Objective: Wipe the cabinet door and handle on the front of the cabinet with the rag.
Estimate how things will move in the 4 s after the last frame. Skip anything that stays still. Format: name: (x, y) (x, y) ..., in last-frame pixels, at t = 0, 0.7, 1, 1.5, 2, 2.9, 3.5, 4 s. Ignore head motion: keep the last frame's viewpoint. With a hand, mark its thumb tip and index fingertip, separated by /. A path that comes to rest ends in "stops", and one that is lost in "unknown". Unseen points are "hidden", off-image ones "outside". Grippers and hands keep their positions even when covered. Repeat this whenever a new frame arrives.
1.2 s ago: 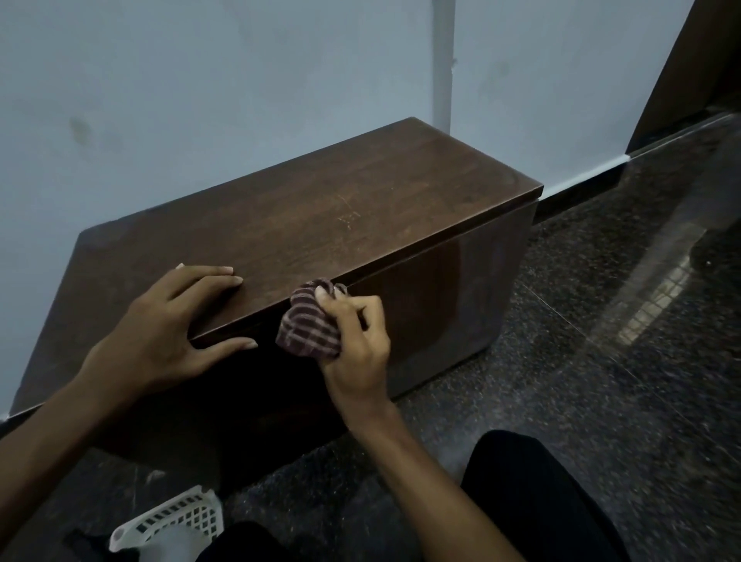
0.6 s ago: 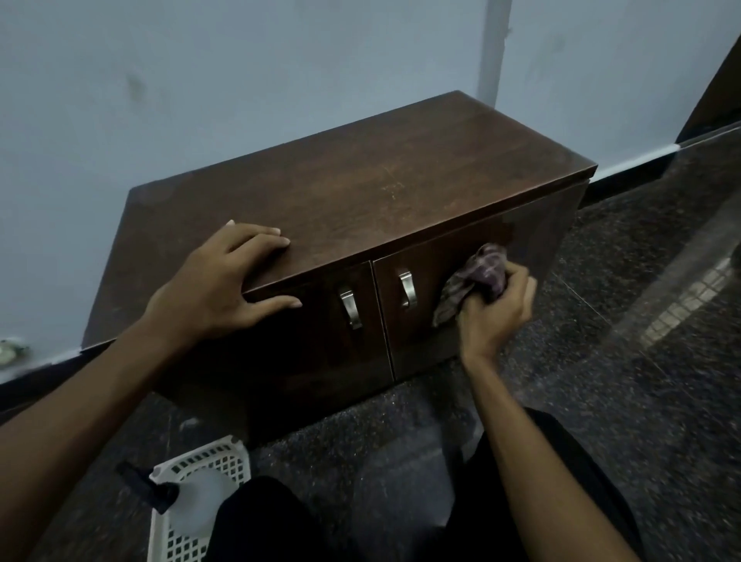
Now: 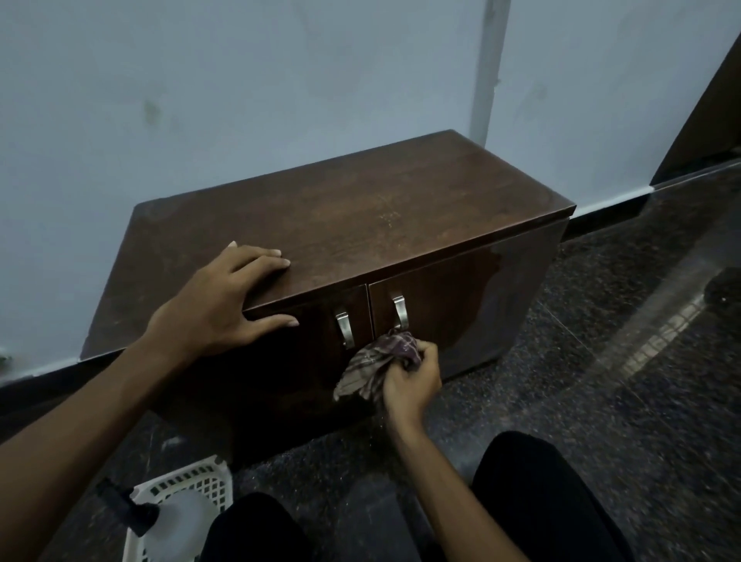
maroon checkered rag: (377, 363) (369, 396) (346, 416) (358, 450) (320, 460) (336, 456) (265, 454) outside
left hand: (295, 322)/(287, 264) (292, 323)/(280, 264) (294, 319)/(274, 274) (328, 424)/(335, 414) (308, 442)/(274, 432) (295, 445)/(329, 444) (258, 472)/(261, 443) outside
right hand: (399, 362)/(401, 347) (390, 400)/(378, 378) (362, 429)/(330, 377) (341, 411)/(335, 397) (345, 513)/(321, 429) (344, 448)/(325, 441) (261, 475)/(276, 444) outside

